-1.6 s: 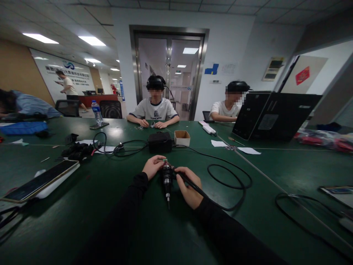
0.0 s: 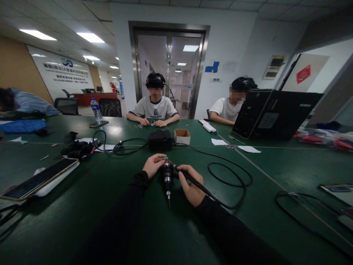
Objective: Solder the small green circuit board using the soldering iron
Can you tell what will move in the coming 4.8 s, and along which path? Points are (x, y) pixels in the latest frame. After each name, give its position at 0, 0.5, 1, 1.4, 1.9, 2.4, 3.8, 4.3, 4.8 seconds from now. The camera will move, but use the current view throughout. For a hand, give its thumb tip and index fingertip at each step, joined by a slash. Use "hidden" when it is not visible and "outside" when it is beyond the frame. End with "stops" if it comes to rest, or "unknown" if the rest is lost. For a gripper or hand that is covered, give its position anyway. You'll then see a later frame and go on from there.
black electric screwdriver: (168, 178) (168, 178) (168, 178) (168, 178) (168, 178) (168, 178) hidden hidden (38, 218)

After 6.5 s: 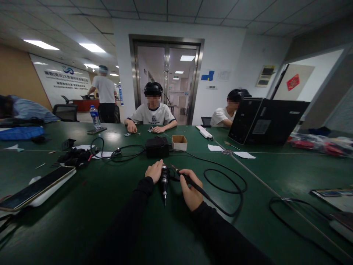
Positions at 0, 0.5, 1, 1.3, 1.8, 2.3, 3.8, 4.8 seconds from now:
black corded soldering iron: (190, 181) (185, 182) (182, 183) (183, 182) (183, 182) (184, 182) stops
right hand: (182, 176)/(180, 174) (177, 177)/(174, 174) (175, 178)/(171, 174) (175, 177)/(172, 173) (175, 178)/(171, 173) (176, 177)/(172, 174) stops

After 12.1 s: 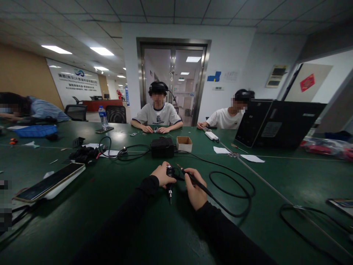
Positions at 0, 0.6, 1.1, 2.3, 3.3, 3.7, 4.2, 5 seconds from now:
black corded soldering iron: (195, 180) (194, 180) (193, 181) (189, 182) stops
left hand: (176, 182)/(170, 167) (166, 159)/(167, 163) (168, 162)/(170, 168) (165, 165)/(167, 161) stops
right hand: (186, 174)/(185, 173) (185, 175)/(184, 173) (185, 175)/(183, 173) (181, 177)/(178, 175) stops

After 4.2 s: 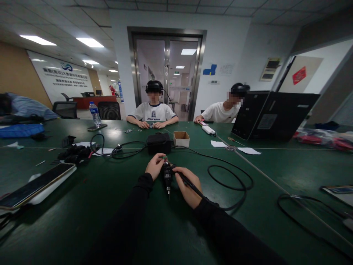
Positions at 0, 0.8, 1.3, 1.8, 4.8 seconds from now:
black corded soldering iron: (185, 179) (186, 179) (187, 179) (187, 178) (194, 187)
black electric screwdriver: (168, 177) (168, 177) (168, 177) (168, 177) (28, 239)
left hand: (164, 161)/(165, 156) (164, 161)/(166, 156) (164, 161)/(166, 156) (164, 160)/(165, 156) (50, 227)/(56, 207)
right hand: (178, 174)/(173, 171) (179, 174)/(175, 171) (179, 174)/(174, 171) (179, 173)/(175, 171) (189, 185)/(184, 177)

